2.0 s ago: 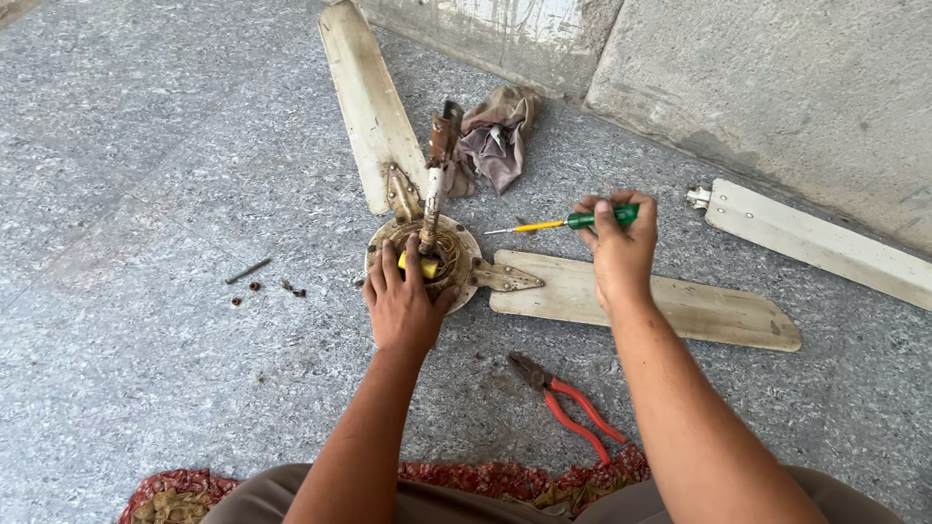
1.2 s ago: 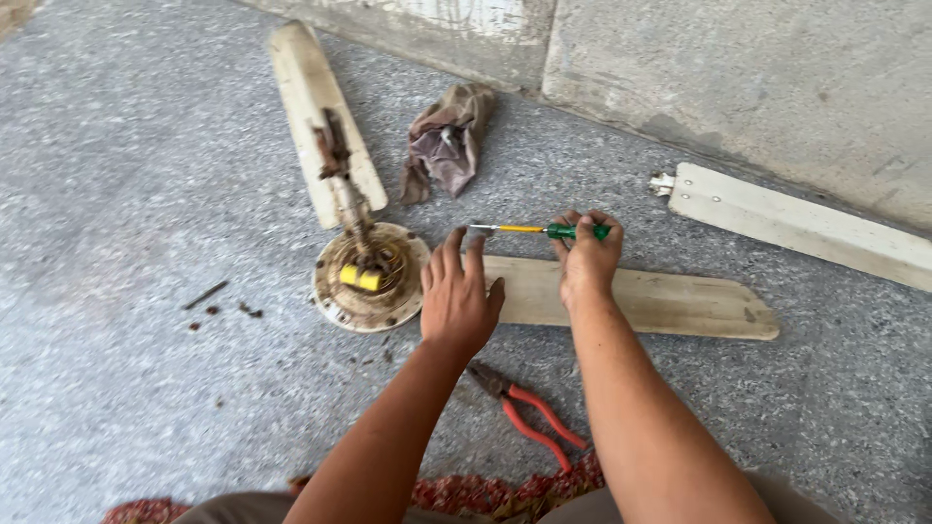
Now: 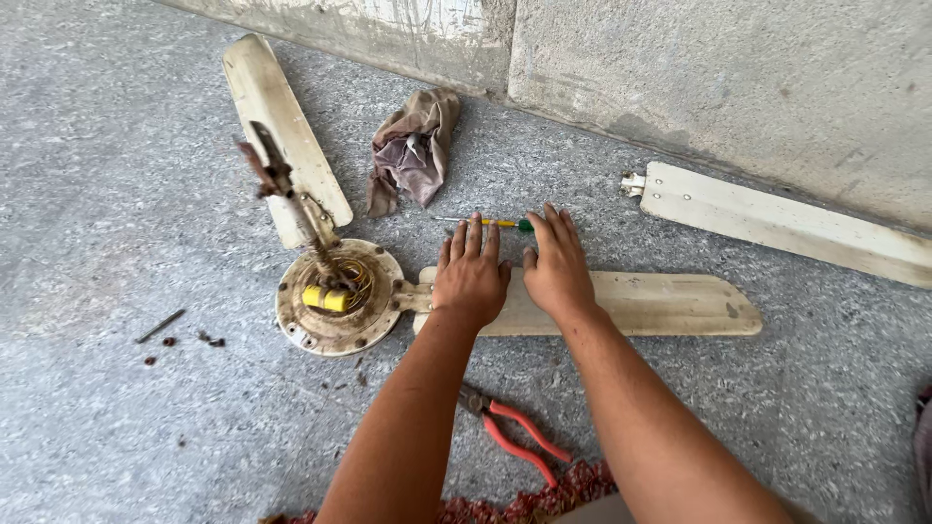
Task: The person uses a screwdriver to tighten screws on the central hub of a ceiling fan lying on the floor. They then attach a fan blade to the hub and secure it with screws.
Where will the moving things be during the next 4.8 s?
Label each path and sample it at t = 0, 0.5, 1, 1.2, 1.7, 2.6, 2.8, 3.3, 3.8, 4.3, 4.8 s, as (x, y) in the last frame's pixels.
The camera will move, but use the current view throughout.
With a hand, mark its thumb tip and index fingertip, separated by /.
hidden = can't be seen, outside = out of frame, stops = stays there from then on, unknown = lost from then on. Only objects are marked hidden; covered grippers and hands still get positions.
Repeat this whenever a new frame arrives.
ceiling fan with downrod: (341, 295) (341, 295) (341, 295) (341, 295) (339, 311) (352, 304) (351, 307) stops
left hand: (507, 262)/(490, 220) (518, 257)/(498, 211) (482, 292)/(461, 243) (458, 310)/(428, 261) (371, 330)/(352, 301) (365, 327)/(323, 277) (365, 331)/(319, 282) (368, 345)/(318, 298) (369, 348)/(317, 309) (374, 351)/(306, 309) (373, 345)/(299, 302)
right hand: (529, 251)/(533, 213) (527, 253)/(532, 208) (494, 286)/(494, 240) (467, 307)/(466, 261) (393, 365)/(395, 297) (369, 364)/(390, 296) (371, 365)/(392, 294) (386, 370)/(395, 297) (391, 371)/(388, 299) (372, 376)/(390, 299) (364, 382)/(384, 302)

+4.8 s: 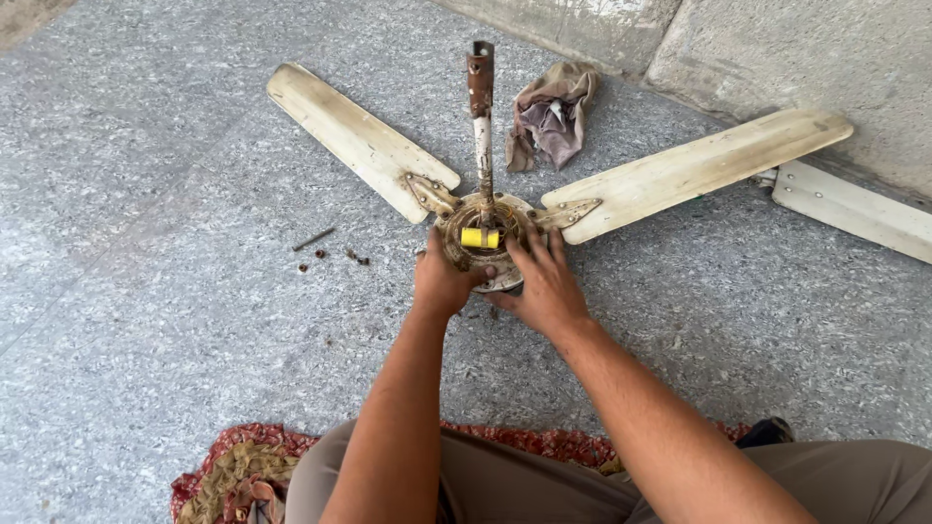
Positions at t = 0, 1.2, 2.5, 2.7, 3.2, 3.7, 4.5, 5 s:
ceiling fan with downrod: (485, 240) (456, 277) (482, 280) stops
cream fan blade: (866, 214) (866, 214) (866, 214) (866, 214) (866, 214) (866, 214) (855, 226) (853, 249)
left hand: (497, 274)/(430, 229) (472, 317)/(388, 283) (654, 262)/(660, 186) (710, 257)/(720, 182) (827, 261)/(839, 192) (806, 252)/(815, 197) (745, 223)/(745, 207) (746, 212)/(754, 187)
right hand: (487, 304)/(511, 237) (474, 350)/(473, 281) (661, 278)/(687, 212) (714, 273)/(745, 203) (822, 276)/(865, 215) (805, 265)/(838, 218) (805, 245)/(792, 221) (802, 236)/(790, 216)

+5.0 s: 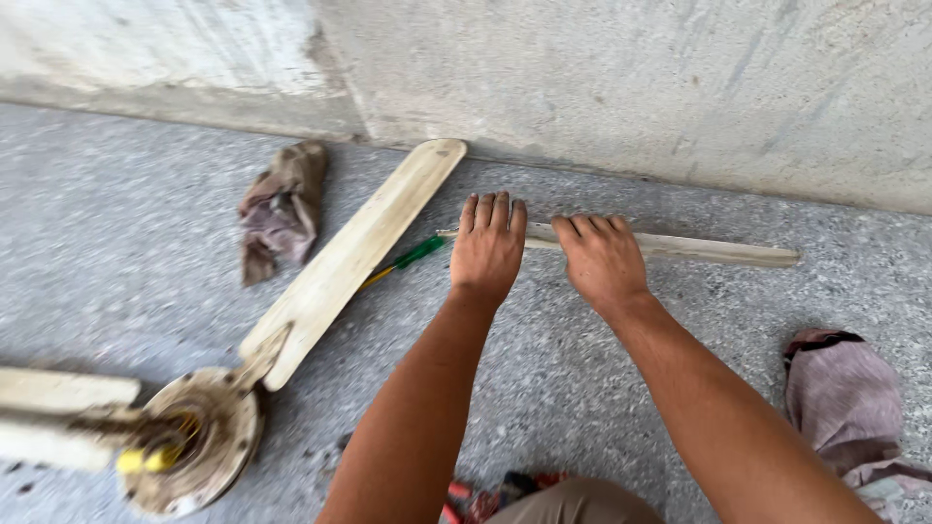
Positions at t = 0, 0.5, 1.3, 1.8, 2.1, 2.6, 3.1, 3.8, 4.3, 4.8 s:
ceiling fan with downrod: (189, 441) (189, 441) (189, 441) (189, 441) (189, 441) (189, 441) (189, 441) (261, 365) (262, 392) (257, 414)
cream fan blade: (626, 245) (491, 278) (442, 316) (468, 470) (458, 479) (449, 499) outside (434, 436) (449, 454) (457, 484)
left hand: (513, 231)/(514, 201) (385, 342)/(351, 236) (313, 368)/(259, 271) (312, 510)/(235, 417) (304, 509)/(237, 418) (305, 515)/(256, 414) (232, 495)/(207, 433) (249, 379)/(212, 380) (256, 421)/(249, 428) (283, 445)/(261, 461)
right hand: (577, 241)/(560, 222) (423, 265)/(395, 240) (319, 371)/(295, 262) outside/(259, 411) outside/(262, 422) outside/(282, 428) outside/(305, 406) (369, 470)/(345, 362) (375, 484)/(357, 372) (373, 507)/(357, 389)

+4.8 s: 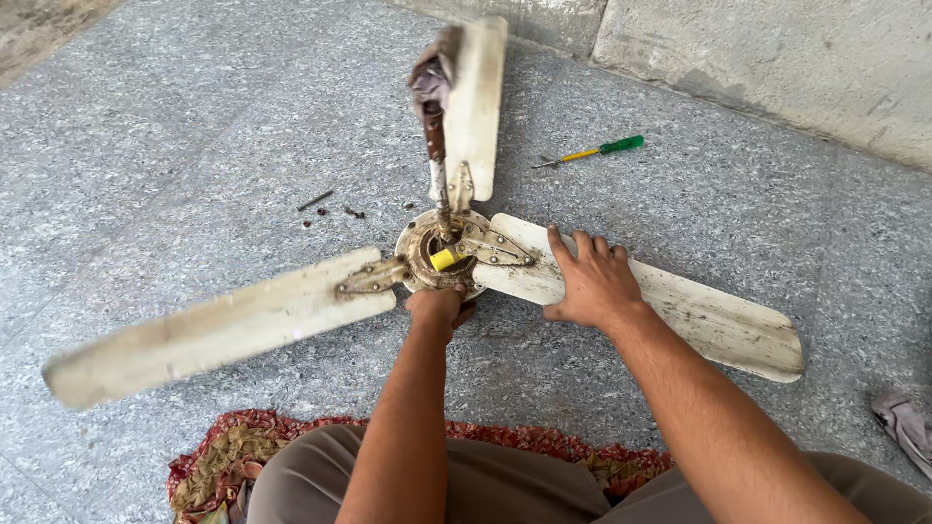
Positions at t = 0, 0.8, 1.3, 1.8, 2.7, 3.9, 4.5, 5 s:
cream fan blade: (641, 295) (654, 302) (647, 307) (645, 311) (648, 320) (663, 325) stops
left hand: (461, 281)/(430, 297) (474, 270)/(460, 279) (469, 282)/(442, 321) (488, 266)/(487, 257) (489, 270)/(486, 263) (371, 241)/(358, 211) (359, 224)/(361, 212) (360, 219)/(363, 216)
right hand: (546, 322)/(555, 230) (561, 329)/(573, 237) (561, 331)/(569, 245) (536, 322)/(544, 248) (516, 320)/(513, 263) (379, 233)/(375, 209) (394, 225)/(381, 203) (392, 222)/(379, 203)

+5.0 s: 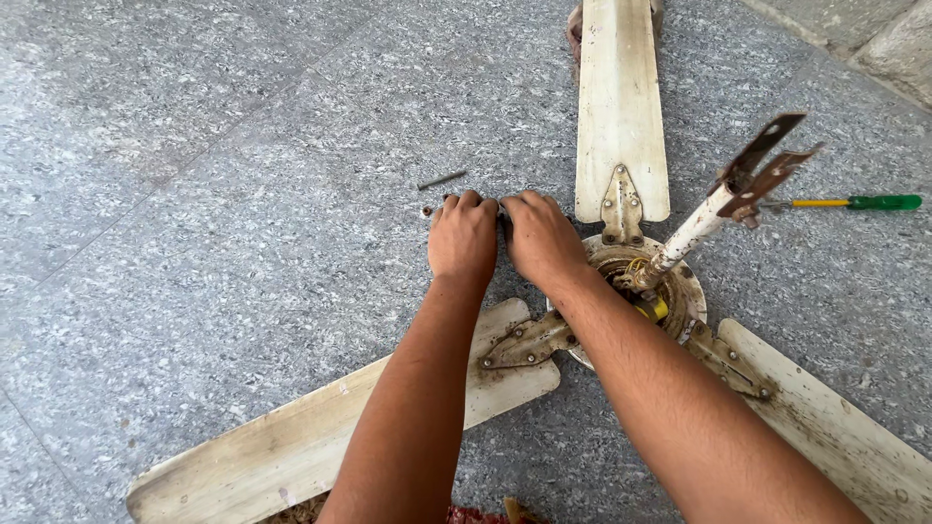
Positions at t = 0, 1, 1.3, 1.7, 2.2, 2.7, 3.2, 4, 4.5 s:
small dark screw: (501, 213) (559, 285) (640, 313) (759, 340) (723, 330) (688, 332) (687, 331) (679, 328) (675, 332)
left hand: (484, 220)/(488, 216) (547, 293)/(541, 289) (634, 327)/(621, 323) (772, 351)/(755, 336) (670, 348)/(665, 323) (660, 347)/(660, 331) (645, 329)/(626, 313) (641, 330)/(618, 256) (661, 355)/(636, 260)
right hand: (521, 231)/(508, 201) (576, 308)/(568, 288) (655, 341)/(645, 313) (766, 356)/(764, 335) (724, 340)/(724, 324) (696, 344)/(698, 328) (687, 349)/(691, 332) (682, 343)/(684, 328) (678, 345)/(681, 330)

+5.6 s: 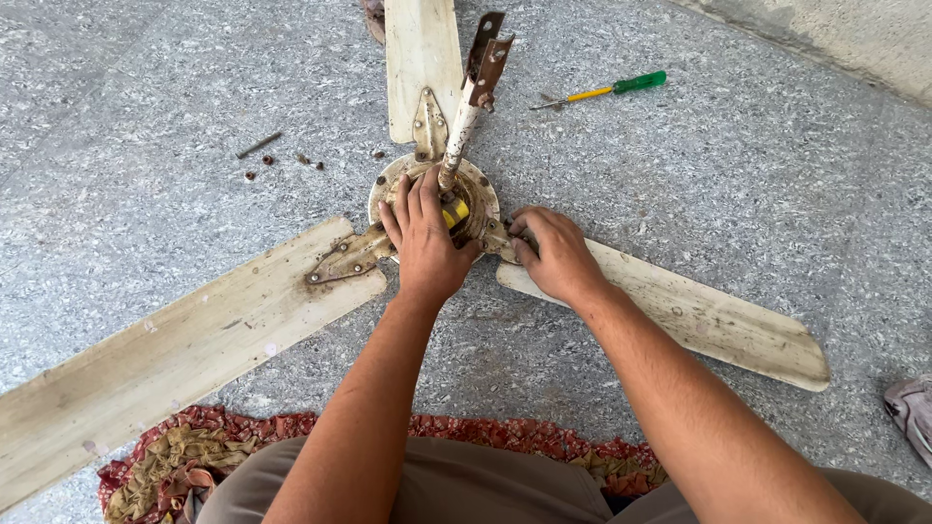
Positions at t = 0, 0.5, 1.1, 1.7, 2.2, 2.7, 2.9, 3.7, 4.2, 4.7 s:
small dark screw: (508, 230) (509, 235) (508, 236) (496, 222) (486, 224) stops
right hand: (510, 245)/(511, 231) (510, 248)/(512, 230) (511, 248)/(511, 230) (503, 233)/(504, 224) (492, 232)/(490, 224) stops

